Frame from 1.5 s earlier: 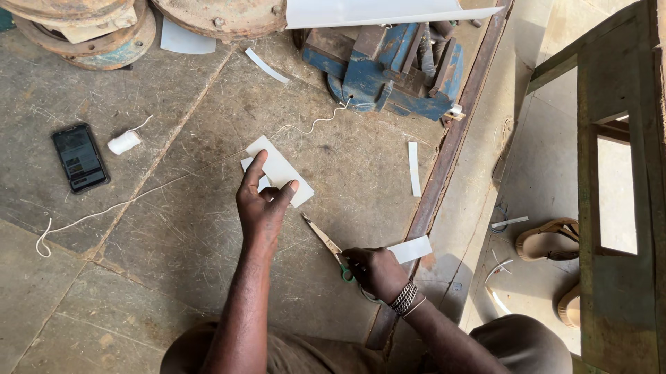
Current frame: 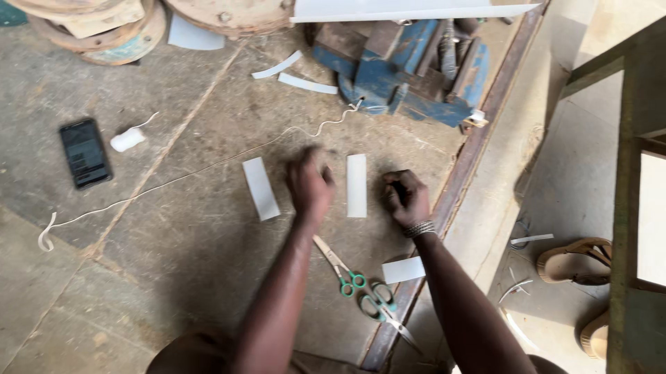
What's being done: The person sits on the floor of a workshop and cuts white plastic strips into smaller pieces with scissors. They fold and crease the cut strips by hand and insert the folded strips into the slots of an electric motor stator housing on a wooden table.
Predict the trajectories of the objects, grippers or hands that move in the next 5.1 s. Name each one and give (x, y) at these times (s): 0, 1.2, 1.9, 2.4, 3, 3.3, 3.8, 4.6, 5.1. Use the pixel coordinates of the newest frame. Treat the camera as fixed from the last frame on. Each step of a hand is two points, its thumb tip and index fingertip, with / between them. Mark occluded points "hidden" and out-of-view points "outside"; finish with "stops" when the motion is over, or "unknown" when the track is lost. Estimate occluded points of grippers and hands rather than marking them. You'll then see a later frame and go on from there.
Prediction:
length of white string: (208, 168) (302, 249) (311, 255) (330, 225) (268, 119) (213, 113) (262, 142) stops
white plastic strip: (357, 186) (357, 186) (357, 186) (357, 186) (357, 186) (357, 186) (357, 186) (349, 227) (349, 220)
white plastic strip: (404, 270) (404, 270) (404, 270) (404, 270) (404, 270) (404, 270) (404, 270) (390, 240) (346, 211)
left hand: (327, 168)/(326, 142) (378, 261)/(334, 221) (382, 262)/(347, 234) (343, 214)/(330, 206) (247, 92)/(256, 104) (186, 107)/(175, 80) (360, 236)/(341, 209) (345, 221)/(345, 215) (344, 206)/(349, 202)
right hand: (391, 188)/(388, 179) (365, 172)/(380, 152) (349, 206)/(357, 166) (353, 225)/(359, 167) (355, 229)/(359, 168) (354, 228)/(358, 166) (364, 231)/(378, 184) (385, 256)/(385, 247) (375, 251)/(374, 237)

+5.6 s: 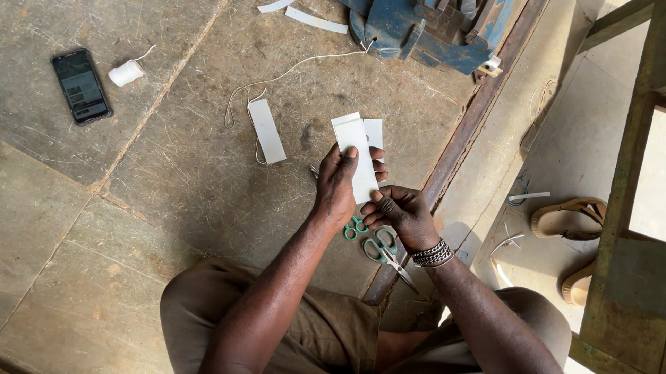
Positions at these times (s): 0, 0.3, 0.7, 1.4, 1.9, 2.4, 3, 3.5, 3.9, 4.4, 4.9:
long scissors with bright green handles: (352, 222) (352, 222) (352, 222) (352, 222) (352, 222) (348, 215) (361, 204) (373, 198) (368, 200) stops
white plastic strip: (356, 162) (357, 162) (357, 162) (357, 163) (338, 151) (341, 161) (315, 166) (331, 181) stops
white plastic strip: (355, 157) (356, 158) (357, 158) (356, 159) (337, 147) (340, 163) (311, 167) (327, 180) stops
left hand: (352, 146)/(366, 138) (352, 147)/(370, 144) (353, 146)/(373, 146) (353, 148)/(372, 147) (334, 137)/(353, 136) (344, 153)/(356, 164) (314, 161)/(323, 176) (333, 174)/(337, 190) stops
right hand: (378, 195)/(369, 203) (379, 196)/(370, 204) (376, 198)/(370, 203) (374, 200)/(367, 204) (368, 204)/(365, 207) (358, 219)/(360, 211) (380, 232)/(371, 218) (401, 235)/(392, 217) (399, 236)/(390, 216) (401, 233)/(391, 214) (404, 231)/(396, 215)

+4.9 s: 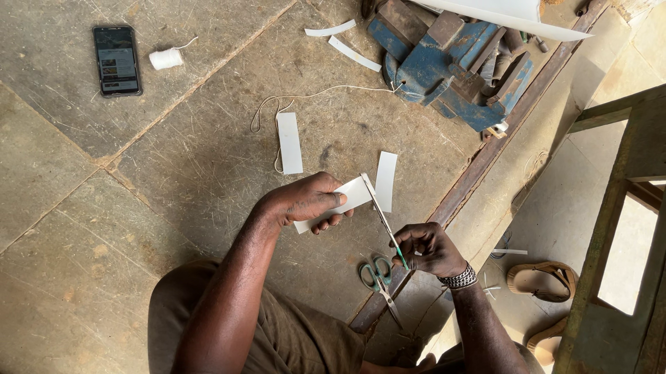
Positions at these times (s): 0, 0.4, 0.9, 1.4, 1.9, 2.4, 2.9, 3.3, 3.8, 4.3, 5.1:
long scissors with bright green handles: (385, 222) (354, 243) (358, 248) (358, 248) (358, 248) (358, 248) (358, 248) (358, 248) (358, 248) (349, 241) (397, 223)
white plastic strip: (332, 205) (323, 190) (326, 180) (356, 194) (361, 183) (358, 183) (358, 182) (359, 182) (344, 172) (346, 196) (341, 204)
white plastic strip: (334, 204) (324, 190) (362, 194) stops
white plastic strip: (385, 181) (385, 181) (386, 179) (366, 191) (365, 179) (364, 179) (363, 178) (365, 177) (349, 169) (354, 193) (347, 202)
left hand: (345, 199)/(344, 214) (327, 178)/(333, 181) (329, 178)/(325, 180) (364, 173)/(373, 163) (362, 165)/(376, 170) (361, 167)/(375, 165) (359, 168)/(373, 160) (361, 168)/(375, 160) (349, 159)/(362, 164) (356, 187)/(360, 199) (353, 197)/(354, 215)
right hand: (398, 263)/(393, 247) (370, 257)/(368, 252) (378, 216)/(378, 202) (365, 227)/(365, 219) (371, 217)/(371, 211) (370, 219)/(370, 211) (369, 219)/(369, 211) (372, 218)/(371, 210) (363, 240)/(365, 234) (360, 252)/(356, 246) (404, 266)/(396, 243)

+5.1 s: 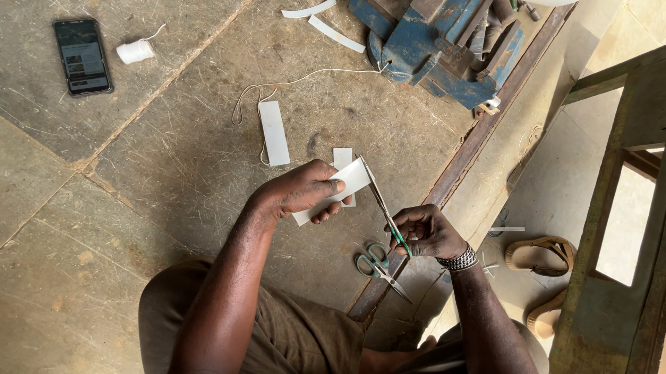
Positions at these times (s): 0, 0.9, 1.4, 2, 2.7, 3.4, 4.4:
long scissors with bright green handles: (385, 209) (387, 203) (396, 191) (431, 183) stops
white plastic strip: (331, 192) (327, 194) (324, 169) (265, 135) (351, 158) (358, 179) (359, 182)
white plastic strip: (333, 190) (329, 193) (348, 167) stops
white plastic strip: (274, 133) (274, 133) (274, 133) (280, 129) (419, 171) (378, 173) (376, 177)
left hand: (342, 185)/(345, 203) (339, 185)/(340, 198) (326, 171)/(324, 169) (289, 142)/(256, 142) (360, 164)/(360, 164) (370, 178)/(358, 148) (361, 165)/(375, 163)
right hand: (399, 251)/(390, 228) (400, 239)/(396, 228) (402, 217)/(403, 199) (384, 244)/(385, 212) (395, 196)/(396, 194) (370, 206)/(362, 201) (366, 212)/(363, 206)

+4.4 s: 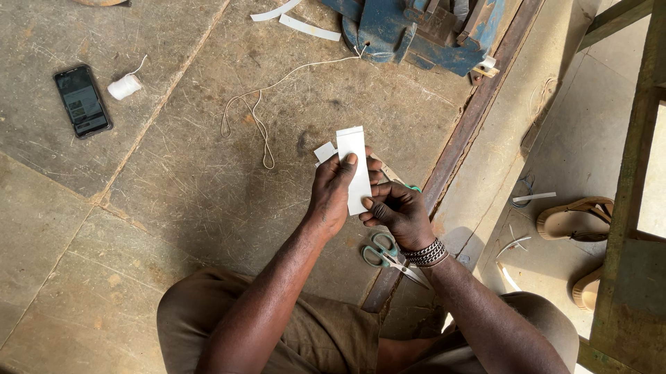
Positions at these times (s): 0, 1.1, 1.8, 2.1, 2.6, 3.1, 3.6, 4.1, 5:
long scissors with bright green handles: (391, 175) (365, 195) (358, 205) (361, 207) (360, 204) (359, 199) (386, 173) (385, 161) (385, 161)
white plastic strip: (355, 173) (309, 174) (317, 189) (318, 190) (318, 191) (326, 197) (296, 173) (285, 159) (412, 192)
white plastic strip: (349, 178) (349, 178) (349, 178) (349, 178) (349, 178) (349, 178) (349, 178) (319, 183) (274, 233)
white plastic strip: (326, 153) (326, 153) (326, 153) (326, 153) (326, 153) (326, 153) (326, 153) (311, 180) (256, 220)
white plastic strip: (354, 169) (300, 173) (305, 188) (306, 189) (304, 191) (311, 199) (295, 175) (298, 196) (255, 234)
left hand: (352, 156)/(369, 152) (318, 160)/(329, 171) (330, 177)/(336, 193) (332, 180)/(337, 196) (332, 181)/(336, 196) (341, 187)/(346, 198) (298, 159)/(289, 146) (280, 166)/(278, 161) (371, 184)/(376, 186)
right hand: (367, 203)/(364, 196) (404, 230)/(393, 213) (403, 238)/(391, 218) (407, 239)/(394, 219) (404, 237)/(394, 220) (401, 234)/(392, 218) (406, 195)/(410, 184) (320, 235)/(315, 191) (405, 185)/(405, 182)

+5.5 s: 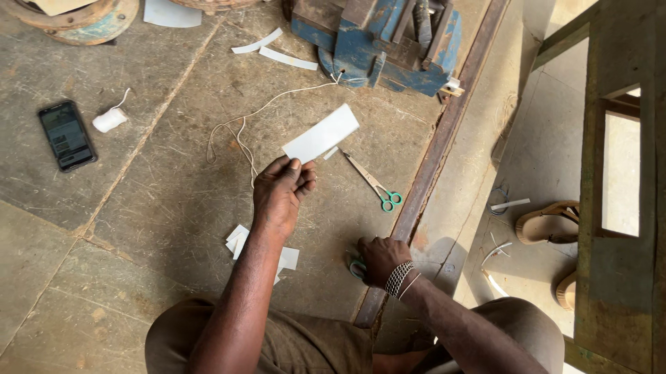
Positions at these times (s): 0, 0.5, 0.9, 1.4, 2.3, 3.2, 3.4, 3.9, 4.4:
scissors with large grey-green handles: (360, 266) (373, 225) (363, 192) (356, 185) stops
white plastic strip: (322, 135) (292, 117) (360, 151) (405, 197) (408, 194) (408, 203) stops
left hand: (298, 163)/(302, 159) (277, 153)/(281, 151) (327, 172)/(327, 167) (362, 208)/(364, 208) stops
right hand: (358, 275)/(367, 248) (369, 235)/(339, 209) (360, 205)/(362, 175) (380, 211)/(370, 208) (378, 208)/(371, 205) (374, 213)/(369, 206) (373, 215)/(367, 209) (374, 204)/(366, 204) (371, 207)/(365, 203)

